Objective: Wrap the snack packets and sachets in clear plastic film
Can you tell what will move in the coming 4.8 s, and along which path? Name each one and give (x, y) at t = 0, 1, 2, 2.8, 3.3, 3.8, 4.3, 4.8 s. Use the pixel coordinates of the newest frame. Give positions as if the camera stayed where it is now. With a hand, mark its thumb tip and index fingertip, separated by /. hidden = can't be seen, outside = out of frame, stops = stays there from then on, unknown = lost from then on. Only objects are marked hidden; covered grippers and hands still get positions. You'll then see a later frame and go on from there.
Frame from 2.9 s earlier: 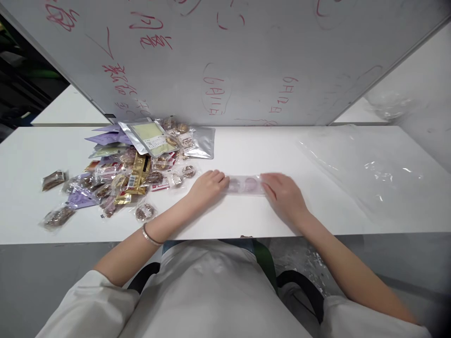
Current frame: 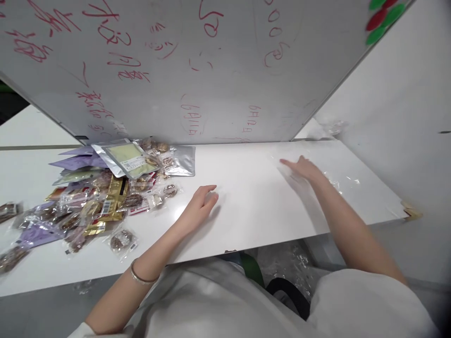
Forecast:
large clear plastic film sheet: (310, 178) (230, 204) (238, 166) (218, 201) (220, 208) (220, 208) (220, 208) (224, 211)
round brown snack packet: (122, 241) (122, 241) (122, 241) (147, 237) (166, 233) (208, 234) stops
small round brown snack packet: (170, 191) (170, 191) (170, 191) (170, 191) (172, 187) (234, 211) (230, 211) (230, 211)
pale round snack packet: (156, 200) (156, 200) (156, 200) (156, 200) (156, 200) (179, 202) (206, 205) (207, 208)
left hand: (217, 195)/(217, 187) (201, 200)/(189, 186) (198, 223)/(206, 216) (140, 228)/(116, 218) (168, 233)/(167, 224) (186, 206)/(174, 198) (210, 211)/(212, 191) (183, 250)/(197, 233)
right hand: (279, 161)/(295, 155) (239, 200)/(233, 187) (297, 137)/(291, 140) (207, 191)/(206, 175) (180, 185)/(174, 184) (239, 225)/(234, 207) (240, 232)/(247, 206) (264, 256)/(252, 229)

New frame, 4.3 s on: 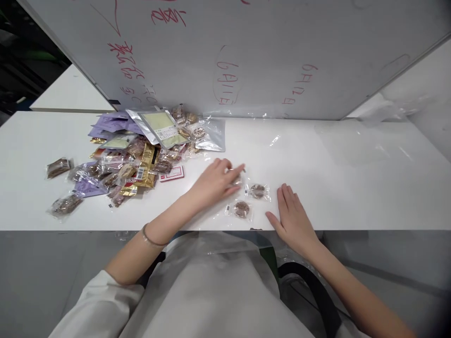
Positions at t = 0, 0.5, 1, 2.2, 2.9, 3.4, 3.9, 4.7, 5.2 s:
large clear plastic film sheet: (255, 183) (258, 189) (257, 191) (246, 175) (246, 180) (242, 185) (242, 184) (244, 180) (245, 173)
round brown snack packet: (242, 208) (242, 208) (242, 208) (231, 175) (230, 176) (232, 187) (237, 184) (237, 180) (240, 171)
small round brown snack packet: (258, 191) (258, 191) (258, 191) hidden (249, 183) (251, 180) (255, 182) (252, 180) (256, 172)
pale round snack packet: (237, 179) (242, 182) (242, 182) hidden (227, 190) (220, 189) (214, 188) hidden hidden
left hand: (239, 187)/(243, 167) (211, 219)/(224, 206) (216, 221)/(222, 210) (197, 171)/(200, 177) (204, 183)/(214, 172) (194, 181)/(200, 181) (204, 174)/(210, 165) (214, 192)/(222, 179) (216, 161)/(215, 163)
right hand: (266, 212)/(280, 187) (289, 239)/(282, 211) (293, 189)/(292, 193) (286, 175)/(281, 179) (278, 178)/(275, 163) (283, 180)/(278, 181) (279, 181)/(268, 168) (279, 192)/(258, 178) (276, 168)/(272, 161)

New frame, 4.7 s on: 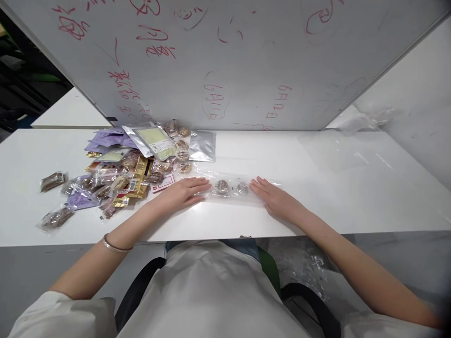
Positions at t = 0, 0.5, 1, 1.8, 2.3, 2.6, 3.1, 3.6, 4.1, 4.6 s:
large clear plastic film sheet: (231, 188) (234, 181) (250, 177) (253, 168) (229, 173) (224, 178) (213, 184) (216, 185) (229, 178) (233, 189)
round brown snack packet: (223, 188) (228, 179) hidden hidden hidden hidden hidden hidden hidden hidden
left hand: (204, 200)/(212, 187) (207, 171)/(207, 173) (247, 193)/(253, 178) (245, 185)/(248, 168) (242, 187)/(248, 173) (229, 199)/(235, 196) (205, 192)/(206, 186) (209, 178)/(210, 173) (235, 183)/(224, 164) (222, 192)/(231, 170)
right hand: (268, 199)/(247, 186) (264, 176)/(260, 169) (267, 171)/(283, 159) (295, 155)/(281, 163) (236, 176)/(230, 160) (240, 179)/(230, 162) (228, 183)/(221, 172) (226, 184)/(220, 168) (222, 188)/(215, 168) (241, 199)/(228, 175)

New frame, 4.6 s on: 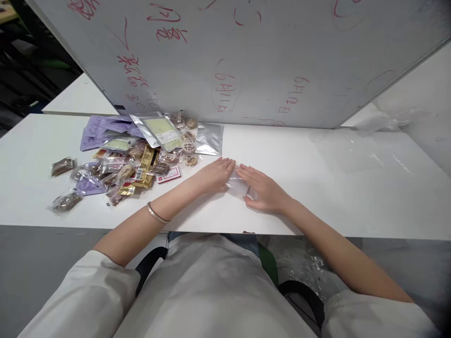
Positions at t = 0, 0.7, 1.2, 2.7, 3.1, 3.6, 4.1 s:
large clear plastic film sheet: (238, 184) (342, 158) hidden hidden hidden hidden hidden
clear plastic film sheet: hidden hidden (351, 149) hidden (236, 187) stops
round golden snack packet: (190, 161) (190, 161) (190, 161) hidden hidden (206, 169) (239, 194)
round patterned snack packet: (189, 147) (189, 147) (189, 147) (189, 147) (202, 146) (221, 144) (257, 191)
left hand: (227, 187)/(237, 164) (246, 174)/(243, 148) (233, 167)/(232, 152) (208, 163)/(209, 162) (192, 162)/(189, 157) (208, 176)/(209, 170) (234, 202)/(243, 190)
right hand: (246, 195)/(235, 169) (347, 163)/(342, 163) (340, 126)/(346, 135) unknown

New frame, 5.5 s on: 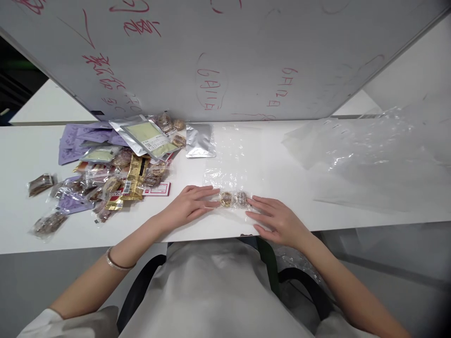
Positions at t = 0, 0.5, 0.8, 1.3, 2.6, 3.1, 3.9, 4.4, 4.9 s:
round golden snack packet: (226, 199) (225, 198) (223, 191) hidden (219, 186) (226, 186) (224, 182) hidden hidden
round patterned snack packet: (242, 198) (240, 191) (242, 190) (236, 187) hidden (242, 185) (240, 181) hidden hidden
left hand: (209, 208)/(221, 205) (209, 200)/(215, 202) (209, 182)/(201, 197) (220, 185)/(226, 182) (208, 198)/(218, 184) (217, 183)/(215, 178) (215, 171)/(217, 169) (216, 184)/(225, 168) (226, 170)/(229, 165)
right hand: (255, 224)/(247, 215) (253, 200)/(240, 198) (249, 182)/(260, 192) (246, 179)/(241, 173) (242, 204)/(231, 183) (251, 175)/(263, 186) (248, 176)/(259, 184) (239, 190)/(238, 170) (242, 171)/(228, 160)

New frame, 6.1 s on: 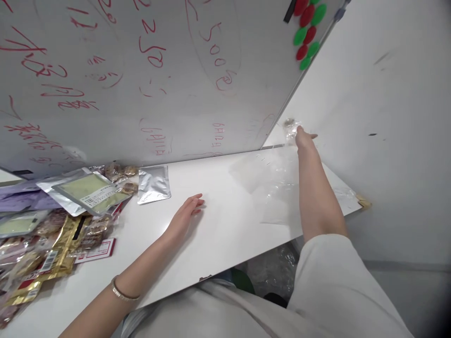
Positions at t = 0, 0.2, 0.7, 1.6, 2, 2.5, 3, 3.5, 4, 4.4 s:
small clear plastic film sheet: hidden (251, 178) (172, 195) (172, 232) (173, 223) (173, 223) (173, 223) (174, 219) (177, 223) (175, 226)
dark snack in clear packet: hidden hidden hidden (84, 243) (84, 243) (92, 249) (161, 248) (168, 246) (166, 241) (169, 243)
brown snack in clear packet: hidden hidden hidden hidden hidden (104, 226) (196, 237) (192, 237) (190, 232) (187, 234)
left hand: (194, 200)/(201, 197) (191, 201)/(197, 199) (152, 208)/(153, 196) (154, 239)/(151, 246) (108, 242)/(92, 239) (102, 246)/(90, 238) (171, 251)/(174, 231) (178, 266)/(181, 238) (166, 233)/(170, 241) (170, 235)/(170, 242)
right hand: (296, 124)/(305, 124) (246, 161)/(259, 152) (193, 213)/(183, 214) (203, 177)/(199, 173) (209, 188)/(203, 186) (123, 224)/(103, 227) (199, 240)/(188, 232) (205, 255)/(186, 247) (196, 222)/(199, 233) (194, 226)/(200, 228)

